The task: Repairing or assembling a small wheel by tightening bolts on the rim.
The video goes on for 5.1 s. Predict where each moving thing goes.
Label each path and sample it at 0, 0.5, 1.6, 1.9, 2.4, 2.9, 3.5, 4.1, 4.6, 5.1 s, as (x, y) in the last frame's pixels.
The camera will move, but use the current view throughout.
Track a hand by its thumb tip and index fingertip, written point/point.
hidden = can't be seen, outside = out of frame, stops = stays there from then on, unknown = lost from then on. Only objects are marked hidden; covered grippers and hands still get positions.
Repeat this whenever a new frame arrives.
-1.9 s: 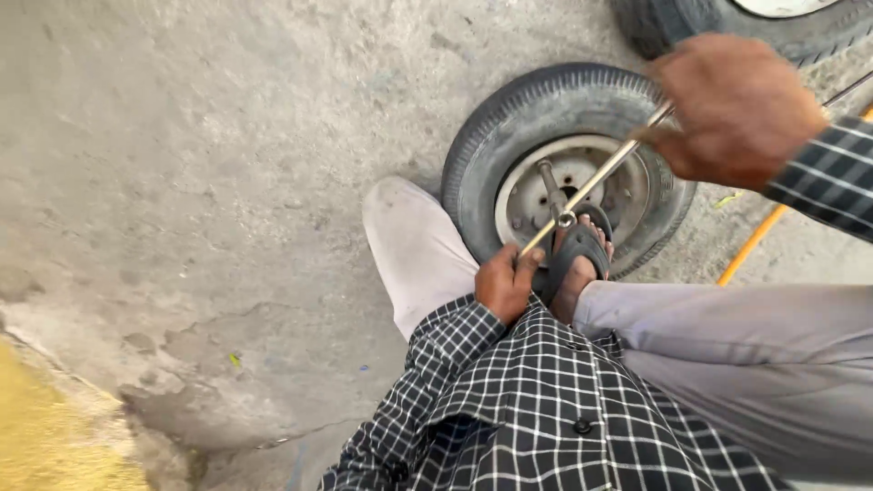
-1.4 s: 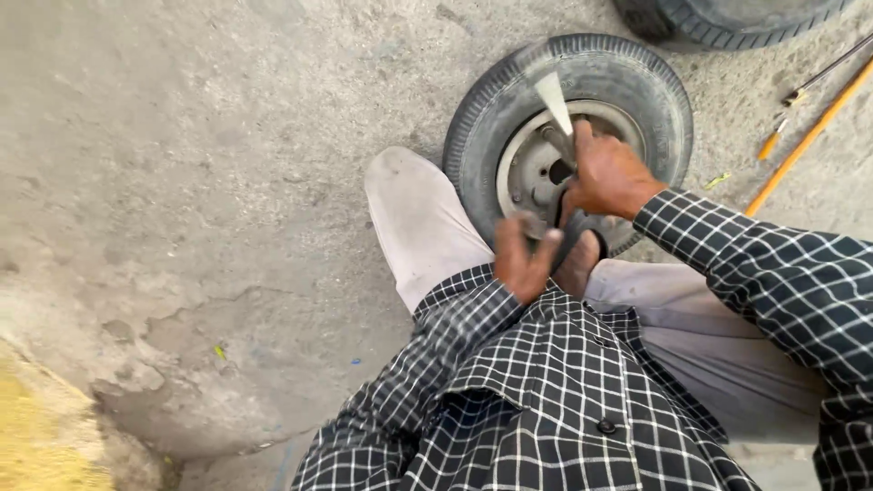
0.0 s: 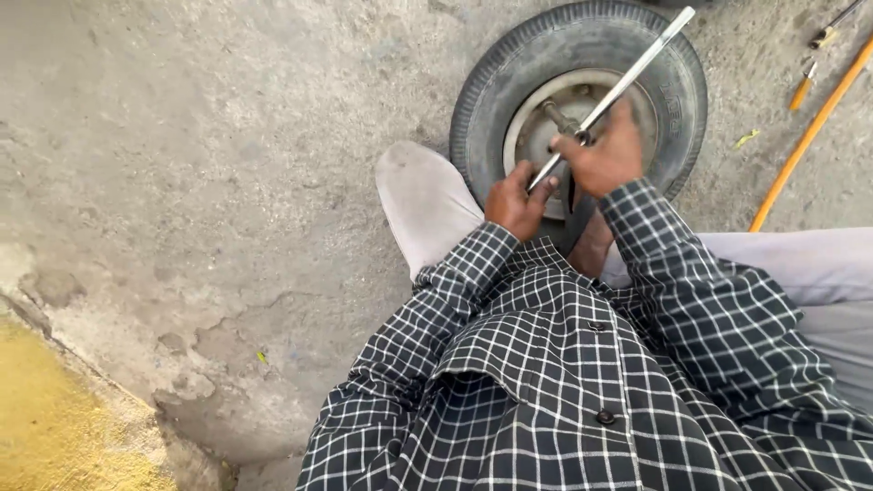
metal T-handle socket wrench: (581, 136) (590, 136) (584, 161) (588, 166) (581, 169) (629, 150) (572, 176) (555, 198) (569, 186) (550, 191)
left hand: (552, 178)/(537, 176) (602, 128)/(602, 82) (501, 202)/(500, 188) (413, 169)/(402, 165) (434, 174)/(416, 167) (431, 176)/(415, 169) (432, 178)/(417, 172) (558, 175)/(562, 120) (554, 159)/(540, 113) (526, 194)/(485, 195)
right hand: (566, 140)/(612, 97) (562, 134)/(594, 91) (571, 173)/(575, 138) (586, 177)/(591, 152) (565, 173)/(622, 122) (603, 164)/(601, 144) (552, 178)/(557, 164) (545, 203)/(554, 174) (578, 217)/(569, 249) (587, 197)/(601, 203)

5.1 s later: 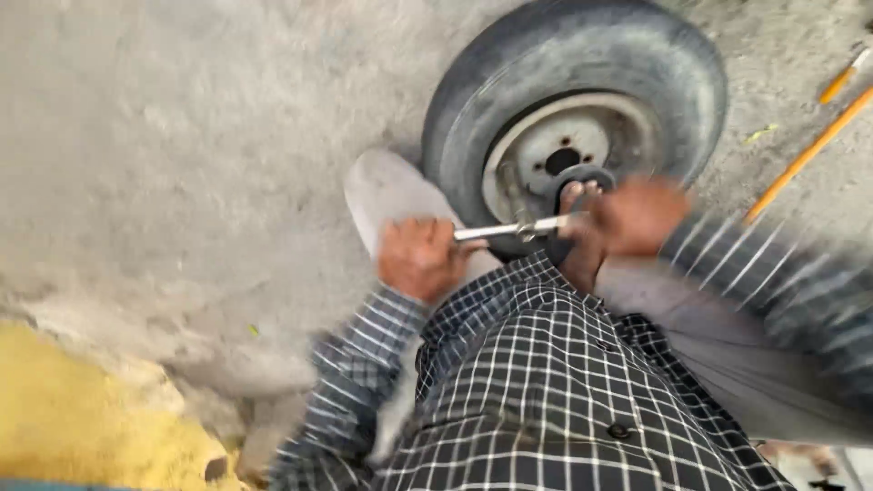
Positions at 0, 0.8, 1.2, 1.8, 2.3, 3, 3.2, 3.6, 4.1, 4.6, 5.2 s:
metal T-handle socket wrench: (525, 230) (513, 199) (517, 188) (518, 152) (503, 184) (527, 191) (507, 179) (506, 173) (507, 193) (506, 179) (467, 180)
left hand: (495, 245)/(452, 241) (503, 246)/(495, 247) (460, 210)/(416, 176) (448, 172)/(420, 160) (497, 257)/(474, 260) (500, 236)/(495, 228) (490, 222)/(492, 207) (480, 218)/(471, 159) (516, 245)/(511, 227) (516, 218)/(505, 211) (469, 295)/(471, 278)
right hand: (566, 235)/(585, 231) (496, 232)/(525, 174) (516, 205)/(510, 178) (536, 147)/(527, 133) (494, 185)/(513, 161) (512, 204)/(606, 169) (485, 196)/(549, 129) (495, 184)/(478, 157) (496, 213)/(534, 152) (520, 191)/(505, 180) (475, 204)/(464, 202)

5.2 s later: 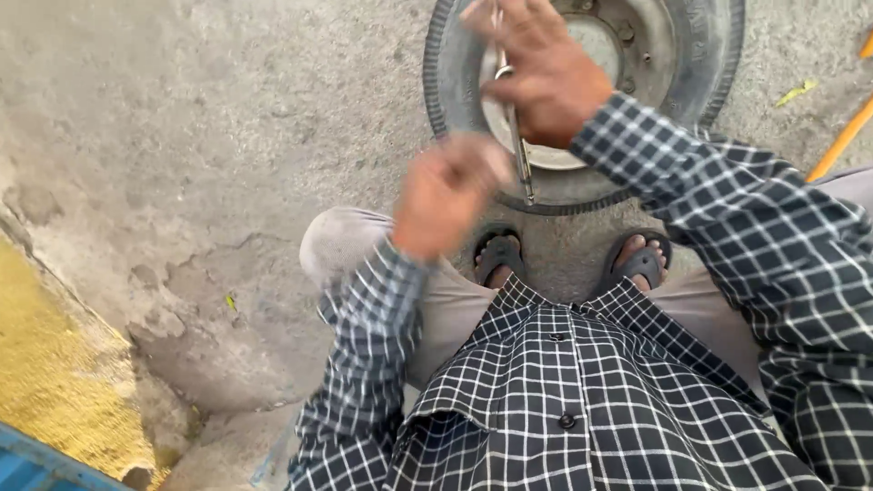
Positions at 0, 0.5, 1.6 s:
metal T-handle socket wrench: (506, 75) (500, 76) outside
small wheel with grey rim and worn tire: (580, 74) (580, 74) (567, 93)
left hand: (502, 176)/(505, 163) (293, 17)/(289, 6) (557, 121)/(557, 120)
right hand: (510, 107)/(500, 101) (512, 80)/(455, 57) (843, 104)/outside

